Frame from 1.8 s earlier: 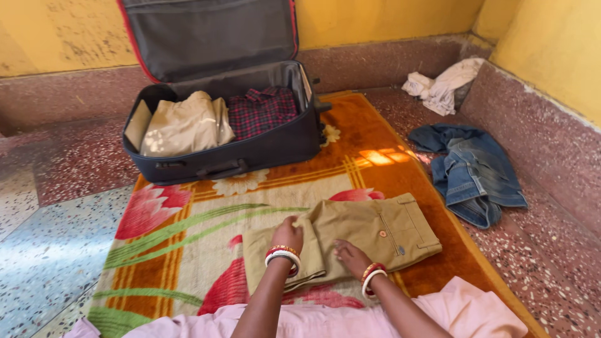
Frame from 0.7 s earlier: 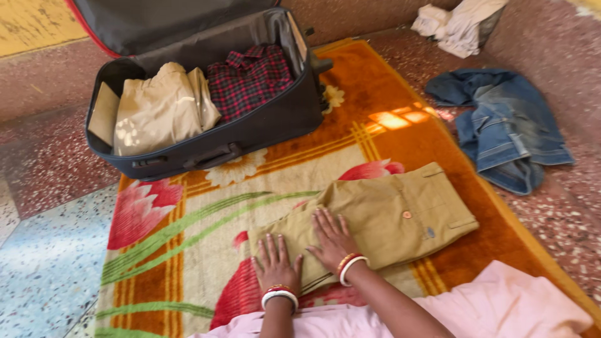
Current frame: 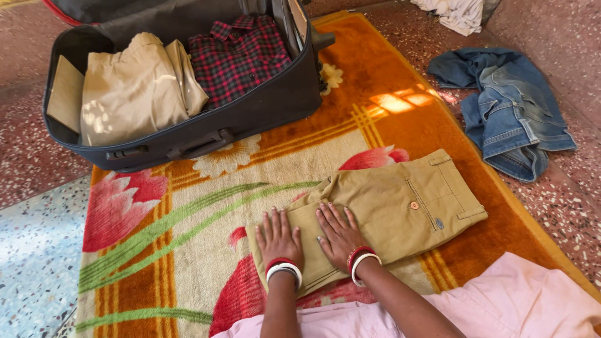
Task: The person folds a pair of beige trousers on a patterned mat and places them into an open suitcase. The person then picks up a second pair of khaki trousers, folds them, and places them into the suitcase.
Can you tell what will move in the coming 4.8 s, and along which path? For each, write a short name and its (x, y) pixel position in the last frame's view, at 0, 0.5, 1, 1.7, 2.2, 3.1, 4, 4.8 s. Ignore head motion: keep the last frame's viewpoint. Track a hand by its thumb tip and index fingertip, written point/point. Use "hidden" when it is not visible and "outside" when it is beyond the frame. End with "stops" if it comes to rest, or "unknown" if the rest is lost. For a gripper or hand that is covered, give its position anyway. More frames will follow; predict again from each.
khaki trousers: (366, 218) (367, 218) (364, 220) (319, 231) (350, 236) (358, 229) (351, 226) (351, 230)
left hand: (297, 228)/(282, 210) (292, 231)/(269, 212) (267, 238)/(257, 242) (213, 220)/(210, 220) (284, 204)/(269, 200) (345, 247)/(322, 220) (354, 229)/(330, 202) (334, 224)/(309, 202)
right hand: (321, 238)/(319, 208) (321, 239)/(319, 209) (323, 245)/(325, 219) (280, 237)/(276, 219) (309, 233)/(293, 245) (411, 222)/(404, 199) (371, 217)/(378, 188) (370, 216)/(377, 186)

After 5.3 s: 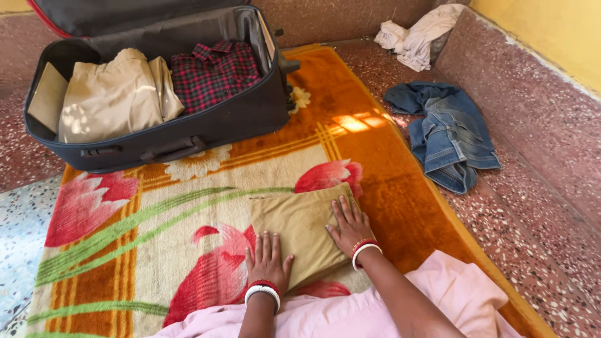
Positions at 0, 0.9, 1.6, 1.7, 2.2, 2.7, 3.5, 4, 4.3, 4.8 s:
khaki trousers: (308, 233) (298, 224) (269, 243) (270, 241) (266, 235) (272, 235) (260, 238) stops
left hand: (292, 255)/(275, 232) (342, 236)/(327, 205) (235, 216)/(212, 206) (256, 229)/(235, 213) (271, 247)/(245, 226) (273, 253)/(252, 231) (245, 259)/(214, 236) (260, 273)/(220, 240) (260, 272)/(221, 240) (254, 268)/(221, 241)
right hand: (328, 226)/(334, 200) (344, 193)/(343, 202) (299, 206)/(304, 196) (292, 222)/(298, 206) (285, 241)/(288, 212) (296, 240)/(295, 212) (300, 244)/(306, 222) (267, 228)/(267, 222) (270, 222)/(268, 218) (302, 242)/(315, 222)

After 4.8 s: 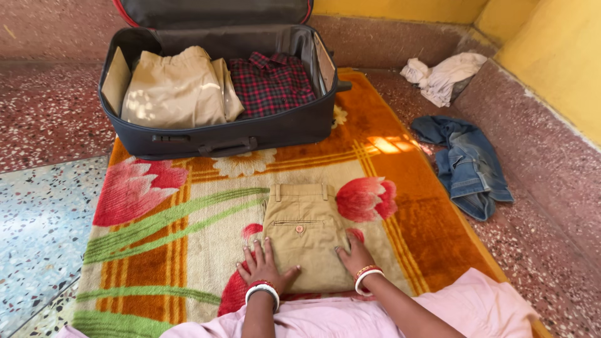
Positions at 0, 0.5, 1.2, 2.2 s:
khaki trousers: (303, 239) (304, 240) (316, 236) (327, 117)
left hand: (299, 266)/(265, 237) (274, 251)/(260, 249) (282, 233)/(275, 217) (299, 127)/(287, 110)
right hand: (338, 246)/(349, 229) (334, 248)/(336, 243) (346, 241)/(346, 216) (360, 131)/(362, 102)

